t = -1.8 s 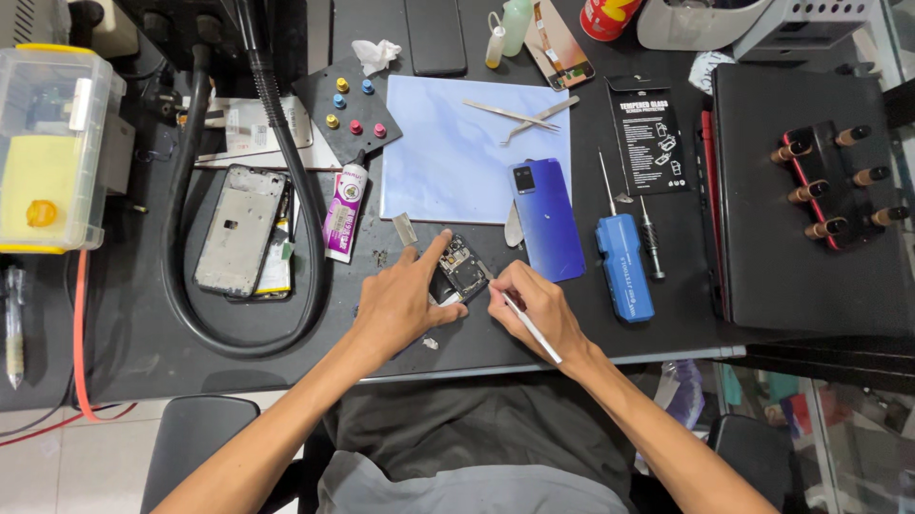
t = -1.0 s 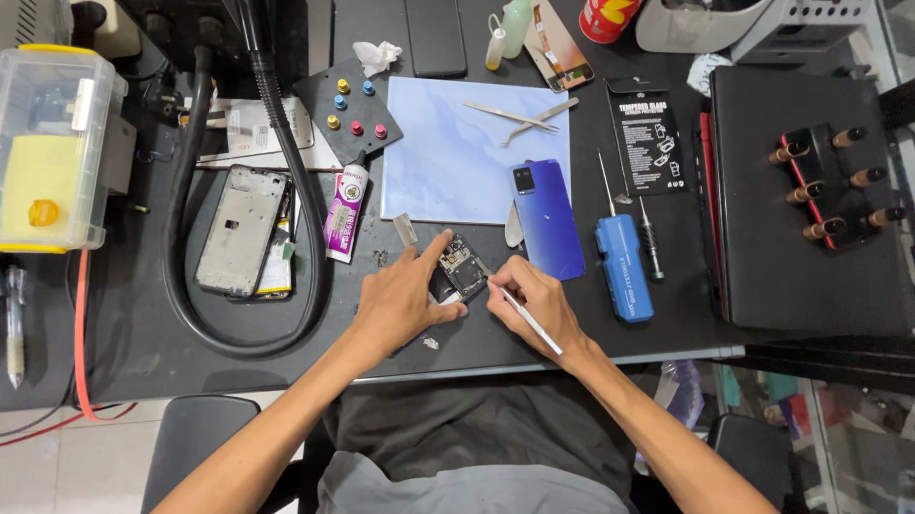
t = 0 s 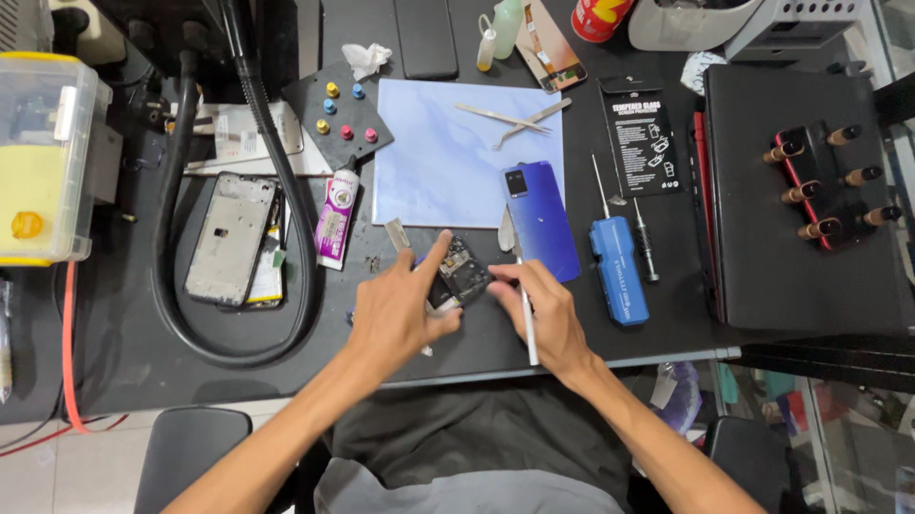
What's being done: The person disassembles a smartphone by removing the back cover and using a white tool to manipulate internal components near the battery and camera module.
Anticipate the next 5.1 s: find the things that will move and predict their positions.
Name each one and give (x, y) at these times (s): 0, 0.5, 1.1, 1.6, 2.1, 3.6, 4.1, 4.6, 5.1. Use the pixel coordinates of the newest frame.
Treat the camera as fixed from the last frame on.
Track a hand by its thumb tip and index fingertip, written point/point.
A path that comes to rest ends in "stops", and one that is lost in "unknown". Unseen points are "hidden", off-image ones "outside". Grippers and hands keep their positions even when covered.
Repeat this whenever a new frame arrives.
opened smartphone with exposed internals: (448, 281) (462, 286) (465, 287) (459, 291) (471, 302) (449, 290) stops
thin white blade tool: (526, 308) (538, 297) (535, 293) (524, 299) (530, 299) (523, 325) (524, 324) (517, 324) (512, 320)
left hand: (458, 319)/(443, 229) (468, 322)/(464, 233) (471, 328)/(466, 238) (468, 329)/(479, 250) (475, 336)/(472, 248) (461, 327)/(443, 243) (461, 327)/(443, 241) (458, 329)/(445, 244) (460, 329)/(450, 244)
right hand: (494, 285)/(500, 267) (501, 278)/(511, 272) (507, 274)/(509, 262) (502, 285)/(512, 282) (509, 289)/(522, 280) (497, 309)/(506, 299) (498, 305)/(505, 296) (493, 305)/(501, 295) (489, 302)/(498, 293)

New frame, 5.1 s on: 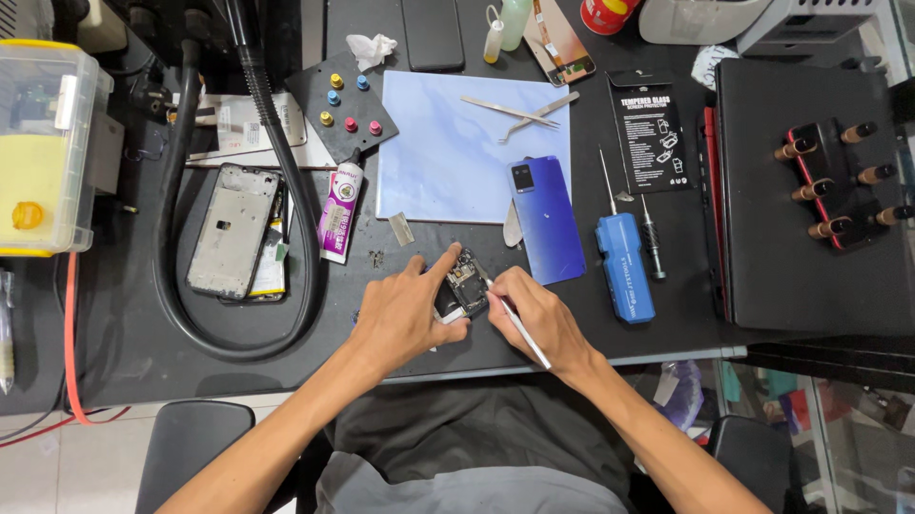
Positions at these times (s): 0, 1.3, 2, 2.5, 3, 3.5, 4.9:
right hand: (493, 302)/(502, 293) (493, 304)/(505, 296) (490, 301)/(502, 294) (491, 302)/(504, 297) (489, 298)/(501, 291) (490, 301)/(501, 294) (486, 289)/(490, 277)

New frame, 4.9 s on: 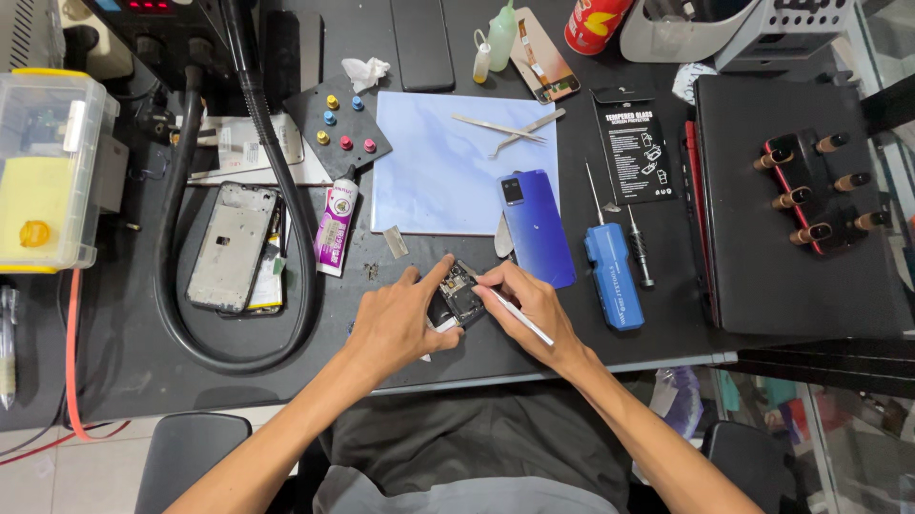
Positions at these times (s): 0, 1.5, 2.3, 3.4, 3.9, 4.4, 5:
opened smartphone with exposed internals: (446, 303) (446, 304) (471, 313) (478, 323) stops
thin white blade tool: (512, 308) (519, 301) (533, 300) (523, 302) (535, 296) (532, 298) (515, 313)
left hand: (456, 339)/(445, 254) (456, 339)/(449, 257) (462, 354)/(459, 275) (475, 362)/(467, 287) (491, 362)/(472, 285) (483, 356)/(463, 280) (473, 363)/(467, 289)
right hand: (480, 293)/(484, 282) (483, 287)/(485, 283) (495, 282)/(499, 270) (496, 299)/(512, 289) (508, 291)/(520, 282) (503, 279)/(505, 272) (499, 302)/(510, 294)

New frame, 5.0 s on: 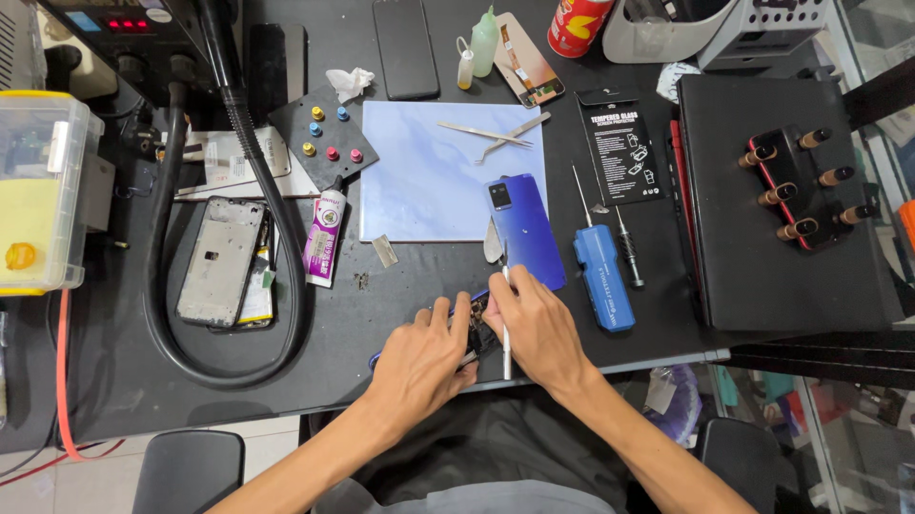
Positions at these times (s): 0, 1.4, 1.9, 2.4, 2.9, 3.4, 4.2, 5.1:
opened smartphone with exposed internals: (472, 327) (466, 324) (451, 293) (467, 312) (471, 285) (442, 274) (454, 310) (437, 294)
thin white blade tool: (506, 317) (522, 308) (511, 321) (542, 296) (561, 289) (543, 292) (534, 311) (517, 353)
left hand: (466, 369)/(457, 295) (474, 357)/(452, 288) (469, 328)/(432, 255) (477, 351)/(459, 268) (471, 322)/(439, 232) (416, 257)/(414, 235) (445, 286)/(446, 259) (423, 270)/(423, 247)
right hand: (490, 307)/(500, 299) (504, 297)/(510, 291) (490, 308)/(498, 296) (507, 277)/(492, 265) (516, 273)/(503, 260) (505, 285)/(492, 276) (509, 282)/(503, 278) (488, 332)/(496, 321)

